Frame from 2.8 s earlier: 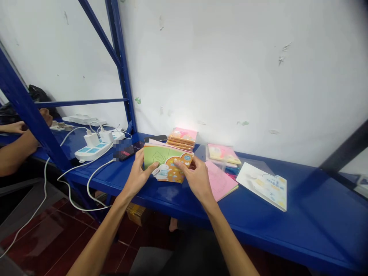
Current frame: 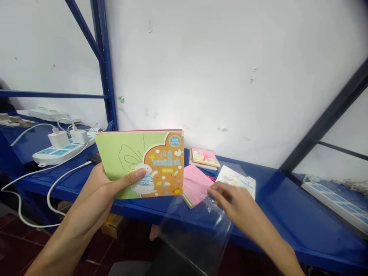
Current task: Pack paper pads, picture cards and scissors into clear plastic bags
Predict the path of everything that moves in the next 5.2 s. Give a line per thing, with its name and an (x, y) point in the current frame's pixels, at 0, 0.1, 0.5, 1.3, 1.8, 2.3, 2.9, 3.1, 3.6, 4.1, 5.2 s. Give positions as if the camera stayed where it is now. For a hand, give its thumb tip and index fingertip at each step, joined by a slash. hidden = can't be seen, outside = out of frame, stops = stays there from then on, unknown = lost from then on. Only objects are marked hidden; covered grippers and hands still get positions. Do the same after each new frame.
green paper pad: (144, 163) (143, 164) (147, 162) (151, 169) (154, 178) (156, 189) (165, 197) (170, 182) (159, 171) (146, 174) (162, 187)
orange picture card: (163, 169) (164, 169) (160, 168) (159, 177) (162, 187) (163, 198) (173, 209) (175, 196) (158, 181) (145, 186) (160, 199)
clear plastic bag: (195, 234) (196, 229) (184, 207) (188, 201) (189, 204) (190, 204) (203, 206) (198, 195) (157, 172) (146, 171) (165, 185)
left hand: (150, 168)/(145, 152) (149, 167)/(143, 152) (150, 164)/(143, 156) (152, 173)/(148, 161) (155, 177)/(152, 164) (158, 187)/(158, 174) (168, 194)/(170, 184) (155, 177)/(157, 164) (152, 164)/(151, 152) (139, 156)/(141, 151) (160, 169)/(159, 167)
right hand: (208, 192)/(208, 203) (197, 182)/(199, 191) (174, 176)/(171, 179) (173, 172)/(165, 167) (178, 155)/(168, 160) (178, 177)/(165, 163) (182, 196)/(181, 196) (183, 181)/(185, 183) (173, 155)/(168, 151) (197, 157)/(195, 158) (214, 179)/(217, 183)

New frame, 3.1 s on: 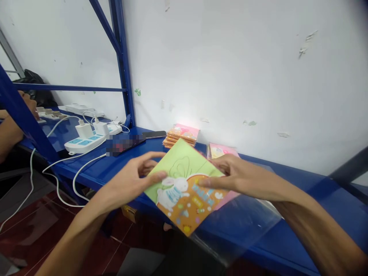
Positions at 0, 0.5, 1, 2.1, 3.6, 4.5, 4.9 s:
green paper pad: (185, 184) (173, 170) (160, 172) (175, 187) (172, 170) (171, 171) (165, 170)
orange picture card: (191, 202) (172, 182) (158, 185) (172, 200) (170, 180) (168, 180) (163, 180)
clear plastic bag: (231, 219) (173, 177) (160, 172) (175, 188) (172, 170) (171, 171) (165, 170)
pink scissors: hidden hidden hidden (232, 178) (186, 152) (172, 182) (167, 182)
left hand: (168, 176)/(171, 161) (165, 162)/(164, 147) (151, 151)/(154, 146) (174, 167)/(174, 164) (163, 156)/(161, 154) (156, 157)/(155, 160) (148, 154)/(150, 153)
right hand: (203, 187)/(204, 188) (190, 153)/(183, 147) (220, 156)/(215, 157) (237, 182)/(240, 187) (193, 144)/(188, 146) (190, 156)/(189, 152) (186, 160)/(186, 163)

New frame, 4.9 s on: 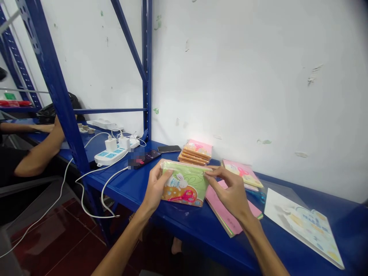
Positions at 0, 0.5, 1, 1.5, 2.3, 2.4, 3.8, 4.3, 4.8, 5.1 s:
green paper pad: (184, 183) (184, 185) (183, 187) (181, 186) (240, 168) stops
orange picture card: (182, 193) (181, 195) (181, 195) (179, 196) (237, 171) stops
clear plastic bag: (184, 183) (184, 185) (183, 187) (181, 186) (240, 168) stops
pink scissors: (186, 195) (186, 198) (186, 198) (185, 199) (241, 170) stops
pink paper pad: (229, 213) (229, 213) (229, 213) (229, 213) (229, 213) (229, 213) (225, 204) (224, 202) (223, 189) (222, 198)
left hand: (174, 169)/(175, 167) (178, 166)/(175, 171) (174, 173)/(173, 174) (174, 169)/(175, 169) (195, 183)/(193, 184) (197, 186)/(194, 187) (229, 201)/(216, 188) (230, 200)/(220, 188) (224, 186)/(214, 174) (221, 195)/(210, 180)
right hand: (208, 176)/(208, 178) (206, 175)/(209, 176) (206, 176)/(205, 176) (207, 173)/(205, 172) (257, 161)/(257, 162) (257, 167)/(258, 171) (253, 204)/(251, 204) (252, 204)/(250, 204) (253, 198)/(247, 186) (248, 202)/(242, 190)

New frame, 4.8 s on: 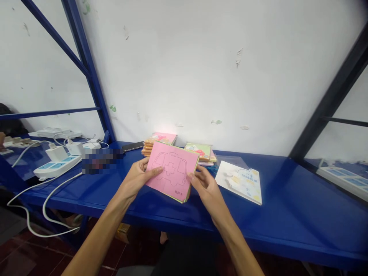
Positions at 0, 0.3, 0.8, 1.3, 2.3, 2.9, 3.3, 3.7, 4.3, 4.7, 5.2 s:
pink paper pad: (171, 171) (168, 180) (170, 179) (165, 177) (189, 173) (183, 178) (186, 181) (185, 180) (174, 174) (169, 173) (179, 174)
white picture card: (240, 182) (240, 182) (240, 182) (236, 178) (219, 162) (202, 182) (198, 186) (195, 184) (185, 177) (180, 172) (191, 173)
clear plastic bag: (233, 159) (233, 159) (233, 159) (233, 159) (233, 159) (233, 159) (233, 159) (233, 159) (232, 168) (255, 169) (227, 159)
left hand: (167, 168)/(166, 160) (163, 177)/(162, 167) (164, 179)/(165, 171) (159, 177)/(161, 169) (188, 169)/(190, 164) (178, 177)/(172, 166) (185, 184)/(178, 169) (184, 183)/(176, 166) (177, 178)/(170, 168) (168, 174)/(165, 165) (178, 174)/(170, 163)
right hand: (190, 172)/(192, 164) (180, 176)/(182, 168) (180, 188)/(188, 167) (237, 187)/(250, 174) (238, 167)/(228, 155) (203, 179)/(200, 175) (196, 180)/(193, 174) (195, 183)/(192, 176) (249, 166)/(258, 174) (271, 168)/(279, 179) (250, 171)/(268, 193)

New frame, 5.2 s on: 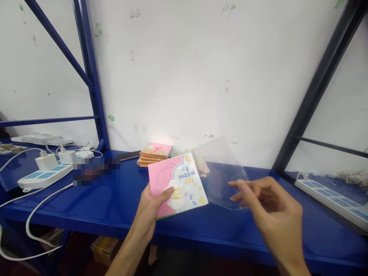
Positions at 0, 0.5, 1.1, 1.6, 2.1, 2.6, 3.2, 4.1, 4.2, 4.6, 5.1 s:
pink paper pad: (176, 186) (166, 181) (161, 179) (164, 180) (161, 195) (157, 198) (143, 198) (144, 193) (147, 191) (155, 194) (156, 194)
white picture card: (187, 185) (177, 178) (175, 176) (176, 177) (173, 194) (167, 198) (155, 201) (157, 196) (159, 193) (167, 196) (168, 195)
clear plastic bag: (220, 172) (217, 171) (217, 176) (215, 177) (207, 186) (200, 196) (196, 196) (197, 190) (200, 187) (205, 191) (202, 190)
left hand: (176, 185)/(167, 174) (167, 181)/(158, 172) (165, 179)/(151, 168) (162, 182)/(156, 173) (159, 195)/(155, 185) (154, 197)/(152, 187) (141, 196)/(140, 179) (142, 195)/(139, 180) (147, 196)/(142, 183) (156, 200)/(151, 188) (157, 201)/(154, 189)
right hand: (238, 184)/(252, 202) (238, 180)/(252, 197) (238, 188)/(255, 213) (238, 185)/(253, 205) (227, 187)/(239, 190) (208, 198)/(207, 196) (205, 196)/(204, 198) (203, 192)/(203, 196) (204, 192)/(204, 195) (207, 193)/(208, 187) (207, 187)/(205, 187)

